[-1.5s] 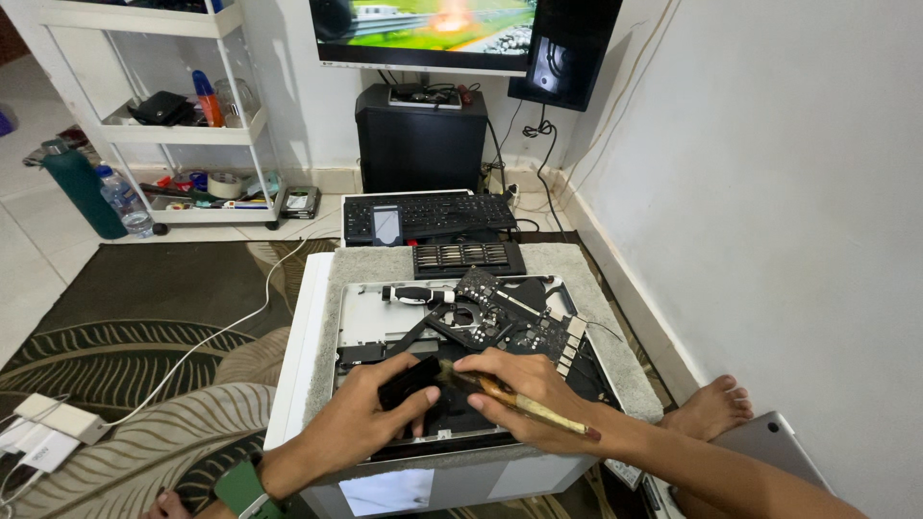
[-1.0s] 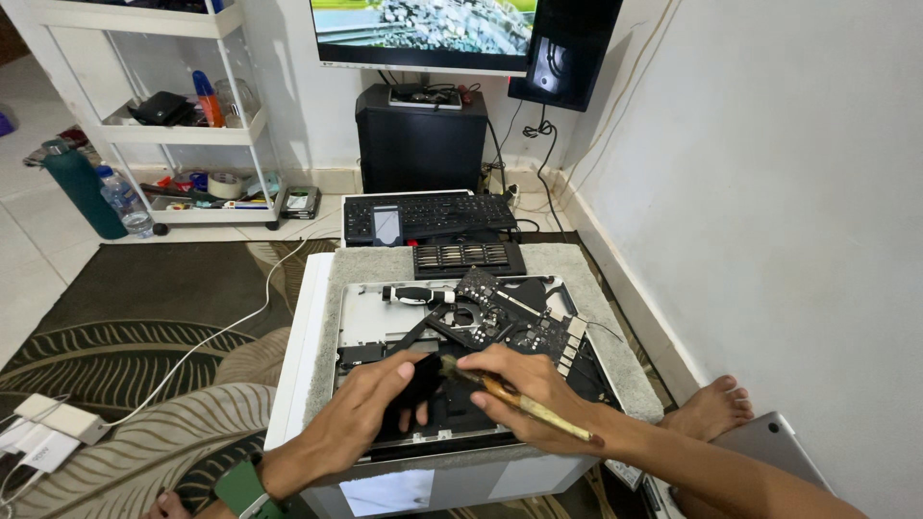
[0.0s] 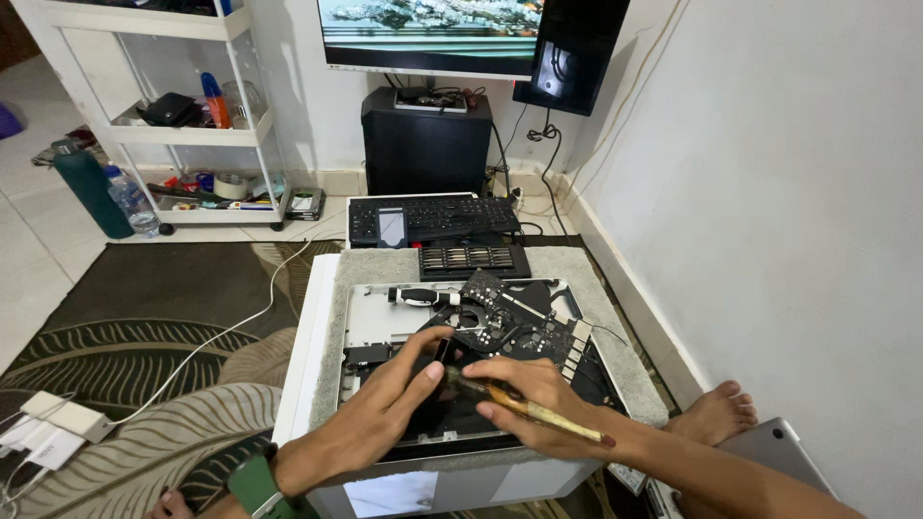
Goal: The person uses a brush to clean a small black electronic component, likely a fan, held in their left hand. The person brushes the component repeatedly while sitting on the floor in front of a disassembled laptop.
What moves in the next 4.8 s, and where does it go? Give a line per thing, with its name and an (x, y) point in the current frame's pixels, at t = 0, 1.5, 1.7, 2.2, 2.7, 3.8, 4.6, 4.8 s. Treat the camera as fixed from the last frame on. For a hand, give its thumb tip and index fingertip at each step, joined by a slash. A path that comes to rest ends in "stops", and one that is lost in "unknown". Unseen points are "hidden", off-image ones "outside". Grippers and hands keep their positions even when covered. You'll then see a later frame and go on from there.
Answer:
wooden-handled brush: (529, 409) (526, 414) (527, 398) (527, 414) (527, 400) (526, 395) (529, 389) (527, 404)
left hand: (440, 364)/(459, 335) (444, 373)/(461, 353) (445, 373)/(465, 352) stops
right hand: (480, 404)/(465, 370) (477, 415)/(460, 384) (480, 391)/(466, 364) (477, 414)/(458, 384) (481, 392)/(464, 367) (481, 386)/(467, 364) (483, 383)/(469, 360) (477, 403)/(461, 377)

